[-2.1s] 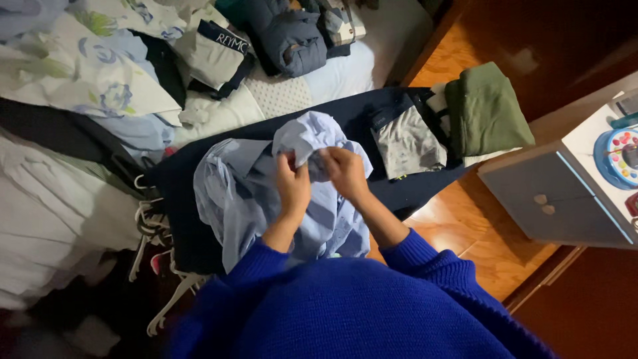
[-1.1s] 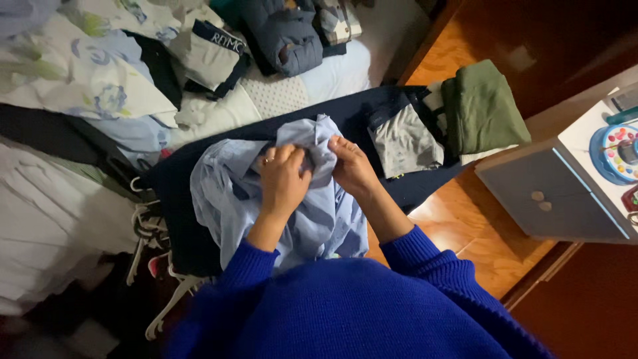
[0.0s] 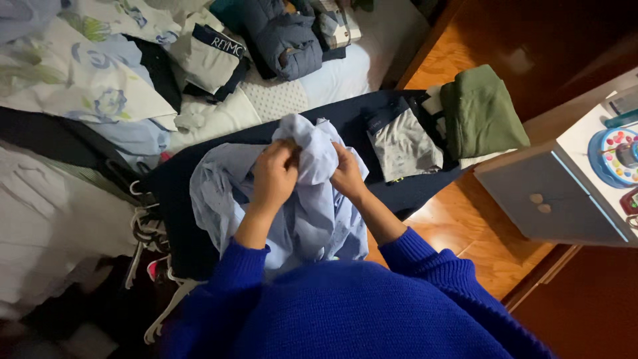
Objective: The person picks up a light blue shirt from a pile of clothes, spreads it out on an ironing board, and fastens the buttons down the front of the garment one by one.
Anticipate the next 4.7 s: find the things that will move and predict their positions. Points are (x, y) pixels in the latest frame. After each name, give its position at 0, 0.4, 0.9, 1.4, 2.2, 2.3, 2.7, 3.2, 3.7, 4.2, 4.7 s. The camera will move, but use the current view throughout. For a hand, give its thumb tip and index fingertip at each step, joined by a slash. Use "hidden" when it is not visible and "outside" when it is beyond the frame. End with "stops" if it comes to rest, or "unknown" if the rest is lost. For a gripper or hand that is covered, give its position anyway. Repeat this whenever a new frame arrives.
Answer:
left hand: (295, 152)/(295, 153) (248, 139)/(245, 134) (316, 159)/(320, 154) (300, 162)/(297, 149) (318, 172)/(320, 174) (325, 181)/(330, 182) (312, 170)/(314, 169) (302, 171)/(296, 161) (286, 157)/(284, 157) (295, 156)/(300, 160) (287, 135)/(287, 139)
right hand: (313, 162)/(316, 152) (348, 146)/(350, 144) (315, 145)/(313, 146) (329, 138)/(327, 143) (327, 143)/(327, 146) (331, 138)/(330, 140) (312, 159)/(333, 128) (341, 139)/(335, 130) (338, 143)/(334, 147) (309, 163)/(320, 159) (325, 191)/(325, 181)

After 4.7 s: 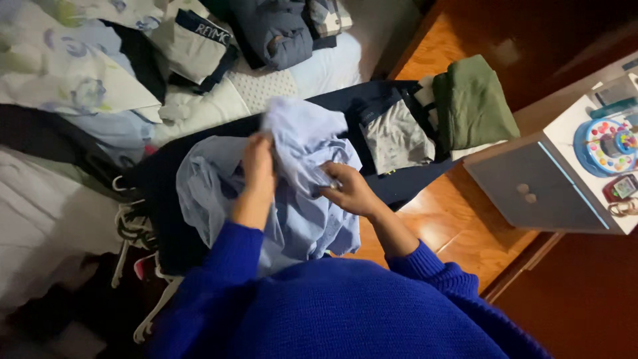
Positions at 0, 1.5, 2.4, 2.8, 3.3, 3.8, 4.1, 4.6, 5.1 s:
light blue shirt: (276, 183) (276, 177) (273, 177) (268, 182) (263, 186) (264, 190) stops
left hand: (278, 130)/(278, 134) (249, 127)/(254, 129) (257, 155)/(240, 149) (307, 189)/(285, 178) (286, 189)/(283, 185) (276, 189)/(274, 179) (278, 191)/(276, 185) (281, 190)/(283, 183) (280, 190)/(281, 183)
right hand: (318, 187)/(318, 177) (309, 195)/(313, 152) (328, 165)/(332, 157) (315, 158)/(321, 155) (317, 166)/(311, 160) (295, 174)/(293, 169) (289, 175)/(291, 171) (281, 175)/(282, 176) (285, 177)/(285, 177)

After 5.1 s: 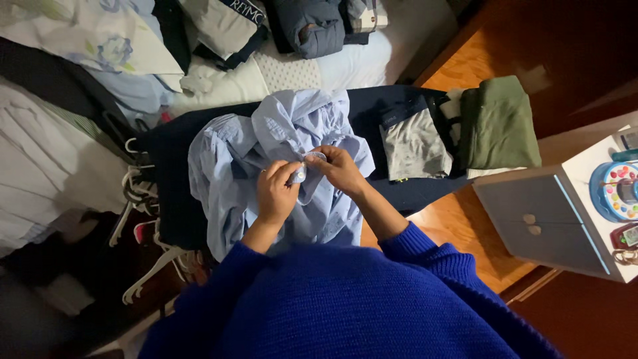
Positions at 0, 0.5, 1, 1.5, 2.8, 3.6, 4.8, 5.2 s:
left hand: (298, 171)/(301, 165) (300, 170)/(300, 161) (303, 166)/(309, 152) (305, 169)/(311, 157) (309, 170)/(312, 165) (304, 169)/(309, 164) (303, 171)/(308, 166) (304, 171)/(302, 161)
right hand: (306, 159)/(305, 159) (306, 170)/(308, 158) (317, 164)/(308, 159) (317, 164)/(315, 155) (315, 162)/(316, 160) (317, 162)/(317, 162) (312, 170)/(313, 162) (308, 173)/(308, 164)

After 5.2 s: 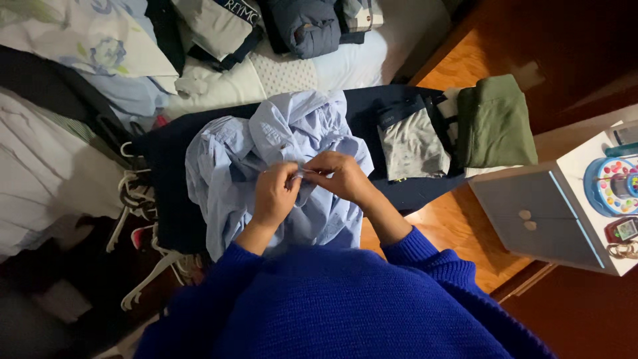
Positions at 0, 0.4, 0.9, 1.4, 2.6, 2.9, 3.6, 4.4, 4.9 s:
right hand: (303, 176)/(303, 167) (310, 174)/(303, 171) (312, 168)/(309, 170) (311, 166)/(311, 163) (313, 164)/(312, 164) (312, 164)/(313, 164) (308, 175)/(309, 165) (310, 169)/(309, 164) (310, 163)/(308, 154)

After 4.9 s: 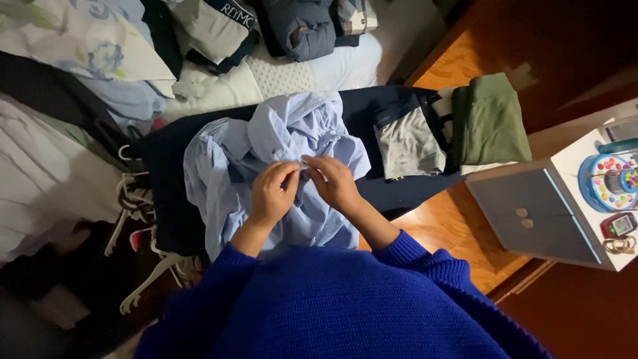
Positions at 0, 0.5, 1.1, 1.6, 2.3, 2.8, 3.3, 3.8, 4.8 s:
light blue shirt: (275, 174) (276, 173) (277, 171) (276, 172) (285, 178) (265, 187) (276, 149) (294, 149) (324, 133)
left hand: (299, 168)/(300, 165) (300, 167)/(303, 159) (307, 169)/(312, 162) (316, 176)/(310, 163) (214, 199)/(159, 206) (149, 223)/(133, 221) (315, 225)/(301, 186) (233, 200)/(217, 190) (239, 87)/(233, 98)
right hand: (308, 165)/(306, 157) (308, 168)/(307, 164) (316, 167)/(314, 169) (323, 164)/(324, 166) (440, 152)/(442, 146) (310, 161)/(317, 147) (304, 108)/(320, 86) (300, 184)/(303, 191) (279, 202)/(275, 185)

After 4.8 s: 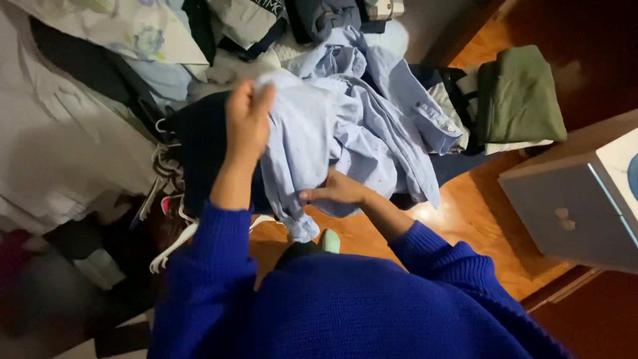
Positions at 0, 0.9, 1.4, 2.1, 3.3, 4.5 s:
light blue shirt: (349, 130) (351, 126) (356, 121) (380, 124) (377, 113) (361, 117)
small black clip: hidden hidden (341, 146) (284, 162) (191, 246) hidden
left hand: (268, 84)/(263, 94) (283, 117)/(281, 137) (332, 146)/(328, 146) (273, 168)/(266, 164) (195, 261)/(190, 257) (308, 157)/(306, 157)
right hand: (303, 196)/(299, 179) (311, 174)/(309, 156) (358, 127)/(335, 117) (366, 170)/(371, 158) (370, 161)/(369, 151) (351, 164)/(370, 145)

